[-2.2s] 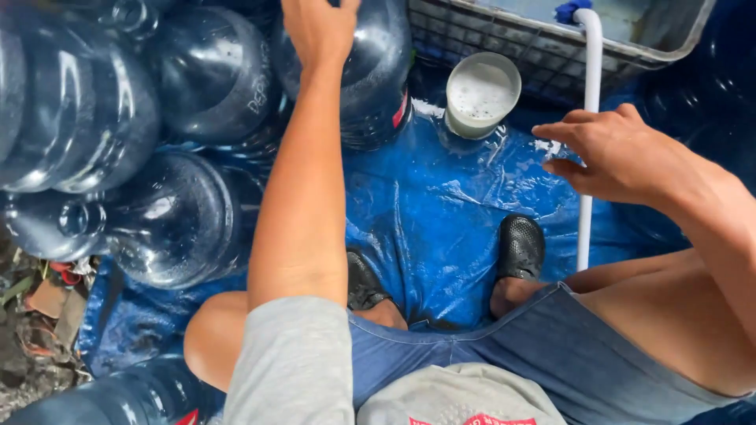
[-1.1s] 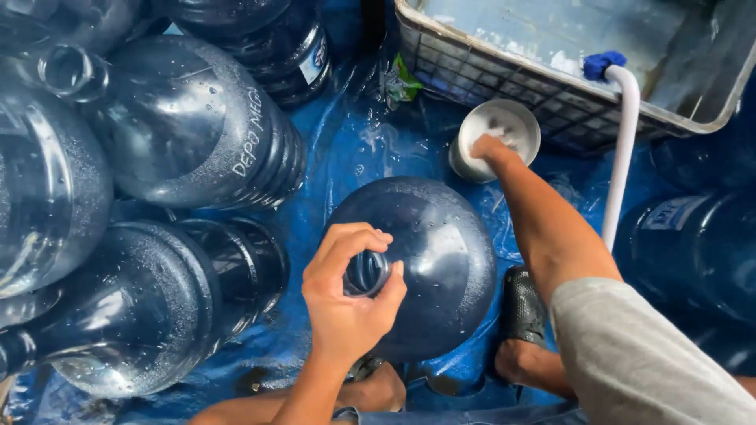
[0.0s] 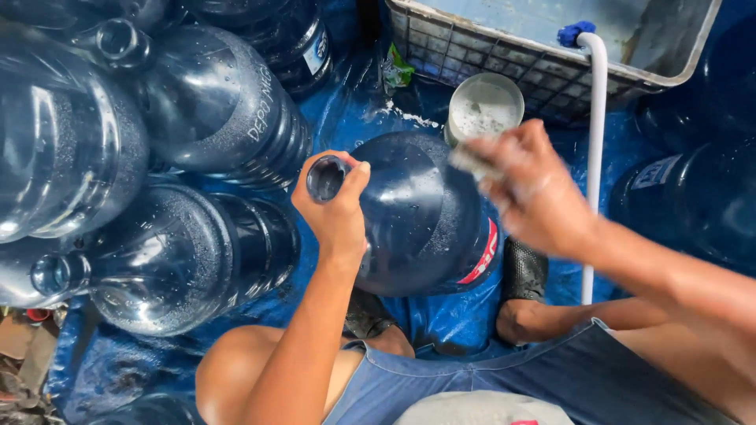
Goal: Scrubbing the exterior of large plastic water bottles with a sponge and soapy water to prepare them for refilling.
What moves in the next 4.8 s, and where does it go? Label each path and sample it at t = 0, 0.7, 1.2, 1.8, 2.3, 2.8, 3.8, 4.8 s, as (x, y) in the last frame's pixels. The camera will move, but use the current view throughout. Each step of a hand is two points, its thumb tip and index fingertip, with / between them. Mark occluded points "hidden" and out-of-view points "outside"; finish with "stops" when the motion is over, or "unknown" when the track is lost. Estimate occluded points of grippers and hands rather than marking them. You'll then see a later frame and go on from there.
small scrub brush: (475, 163) (435, 224) (463, 175) (413, 260) (451, 256) (460, 253) (458, 187) (434, 219)
left hand: (369, 167)/(350, 165) (368, 176)/(350, 176) (359, 175)/(342, 172) (358, 173)/(342, 169) (342, 170)/(327, 168) (344, 172)/(328, 169) (367, 181)/(353, 174) (392, 194)/(379, 181)
right hand: (487, 186)/(476, 138) (472, 236)/(425, 217) (482, 203)/(443, 180) (459, 260)/(407, 246) (464, 261)/(448, 249) (461, 271)/(446, 249) (477, 217)/(454, 181) (454, 261)/(414, 215)

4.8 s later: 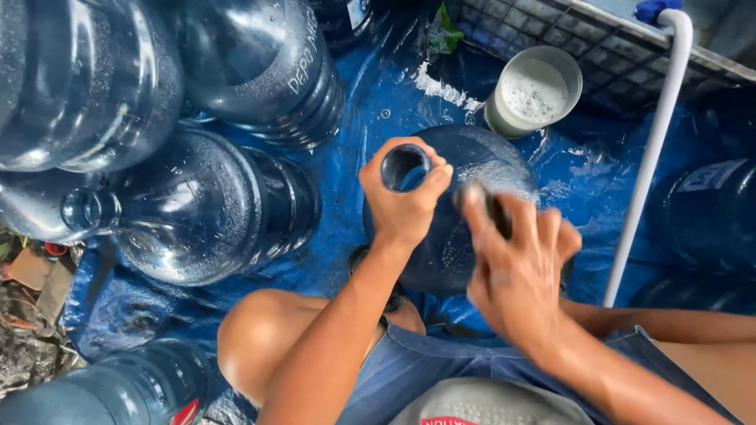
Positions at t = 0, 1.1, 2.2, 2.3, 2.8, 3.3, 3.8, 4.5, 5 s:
blue water bottle with red label: (449, 207) (440, 205) (460, 224) (455, 217) (466, 201) (471, 206) (474, 208) (464, 212) (444, 204)
small scrub brush: (484, 207) (497, 216) (514, 176) (486, 205) (471, 238) (470, 271) (472, 265) (530, 194) (468, 232)
left hand: (444, 174)/(432, 157) (405, 154)/(380, 152) (434, 181)/(421, 153) (432, 178)/(419, 150) (428, 192)/(417, 159) (443, 201)/(437, 169) (451, 206)/(446, 173) (452, 179)/(398, 117) (397, 145)/(363, 135)
right hand: (498, 254)/(466, 200) (506, 250)/(484, 211) (527, 227)/(499, 180) (513, 249)/(482, 204) (502, 271)/(474, 230) (504, 302)/(470, 251) (497, 295)/(467, 250) (536, 227)/(527, 181) (489, 259)/(470, 224)

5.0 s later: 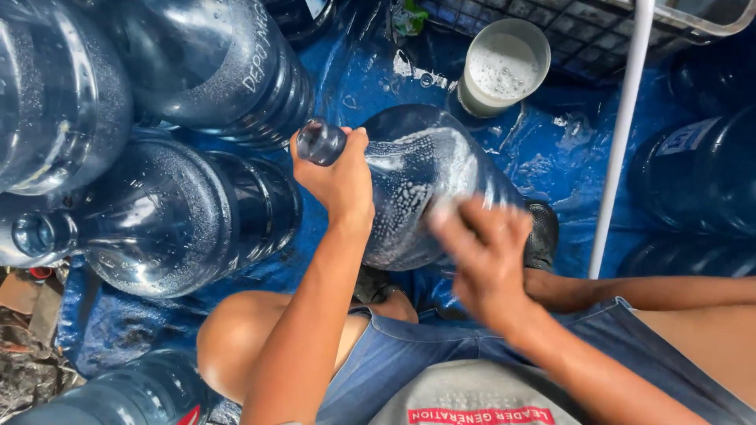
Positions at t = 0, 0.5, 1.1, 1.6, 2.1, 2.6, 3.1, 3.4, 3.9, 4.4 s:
blue water bottle with red label: (419, 187) (418, 184) (418, 195) (417, 195) (417, 194) (417, 197) (427, 202) (425, 206) stops
small scrub brush: (443, 215) (454, 242) (503, 201) (474, 155) (453, 149) (452, 183) (453, 218) (491, 180) (492, 196) (457, 260)
left hand: (365, 130)/(328, 122) (354, 130)/(319, 125) (374, 145)/(343, 133) (381, 148)/(348, 135) (390, 150)/(356, 134) (387, 158)/(357, 144) (394, 162)/(372, 146) (401, 165)/(381, 148) (392, 159)/(369, 141) (395, 164)/(373, 145)
right hand: (467, 240)/(444, 207) (467, 256)/(452, 236) (504, 239)/(487, 205) (492, 204)/(454, 156) (477, 199)/(435, 154) (478, 219)/(442, 181) (482, 250)/(445, 211) (507, 215)/(477, 179) (497, 231)/(491, 204) (485, 273)/(454, 251)

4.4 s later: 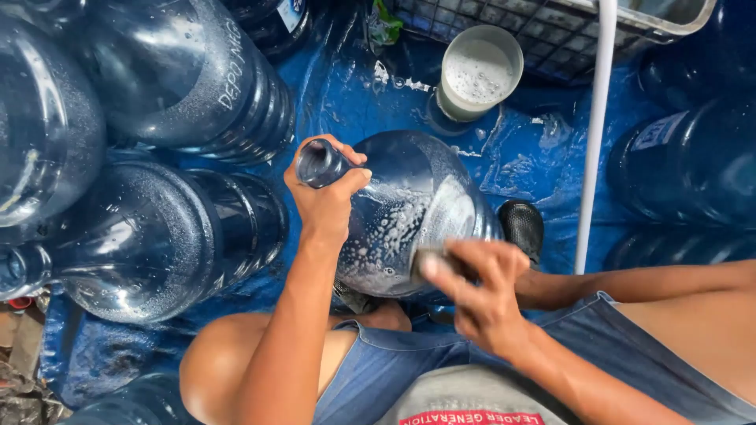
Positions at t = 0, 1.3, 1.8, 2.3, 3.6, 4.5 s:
blue water bottle with red label: (408, 213) (397, 198) (408, 190) (416, 191) (403, 203) (399, 199)
small scrub brush: (435, 264) (433, 237) (415, 254) (426, 247) (464, 208) (477, 196)
left hand: (369, 172)/(345, 155) (354, 158)/(327, 144) (369, 172)/(341, 148) (389, 174)/(366, 146) (379, 159)/(356, 152) (364, 155)/(342, 152)
right hand: (464, 275)/(431, 255) (454, 265)/(434, 242) (447, 284)/(414, 254) (459, 281)/(423, 238) (475, 243)/(447, 212) (475, 227)/(475, 204)

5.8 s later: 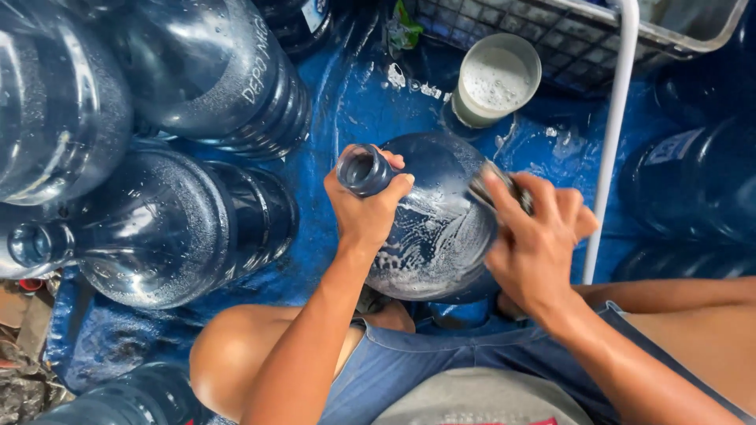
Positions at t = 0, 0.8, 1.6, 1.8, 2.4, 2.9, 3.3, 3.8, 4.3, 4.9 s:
blue water bottle with red label: (428, 218) (431, 219) (418, 221) (410, 221) (416, 221) (420, 219) (433, 198) (436, 207) (434, 209) (419, 201)
small scrub brush: (496, 189) (501, 184) (483, 198) (434, 221) (493, 226) (495, 190) (503, 186) (488, 170) (475, 175) (454, 269)
left hand: (404, 180)/(387, 164) (418, 171)/(389, 161) (395, 169)/(373, 158) (395, 168)/(372, 156) (384, 166)/(369, 157) (394, 169)/(377, 160) (413, 180)/(394, 157) (428, 191)/(410, 166) (456, 190)/(431, 164) (386, 157)/(355, 146)
right hand: (501, 238)/(477, 184) (509, 231)/(485, 172) (499, 237)/(464, 196) (467, 259)/(425, 213) (484, 250)/(486, 230) (494, 220)/(493, 189) (507, 231)/(489, 189) (499, 224)/(466, 176) (485, 224)/(462, 169) (476, 294)/(448, 261)

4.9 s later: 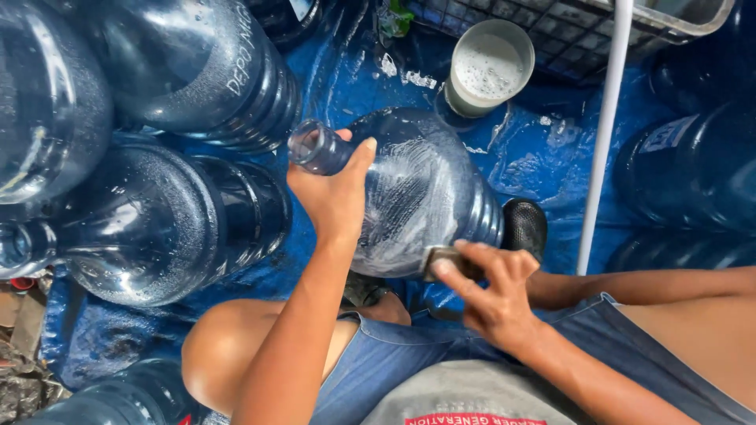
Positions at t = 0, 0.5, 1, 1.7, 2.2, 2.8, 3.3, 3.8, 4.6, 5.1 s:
blue water bottle with red label: (408, 192) (405, 195) (402, 195) (408, 196) (410, 205) (405, 203) (399, 208) (404, 208) (406, 216) (407, 217)
small scrub brush: (445, 262) (454, 248) (471, 213) (420, 236) (446, 235) (480, 176) (439, 183) (437, 229) (459, 178) (472, 228)
left hand: (372, 147)/(340, 136) (355, 145)/(338, 141) (358, 146)/(344, 141) (372, 151)/(359, 146) (382, 161)/(365, 146) (373, 154)/(354, 148) (381, 162)/(361, 153) (384, 168)/(366, 149) (396, 172)/(369, 158) (392, 175)/(364, 159)
right hand: (468, 287)/(438, 254) (459, 270)/(435, 247) (470, 234)/(458, 219) (446, 266)/(410, 228) (467, 271)/(426, 227) (480, 207)/(484, 176) (470, 220)/(435, 178) (471, 268)/(426, 213) (484, 211)/(463, 175) (477, 245)/(475, 217)

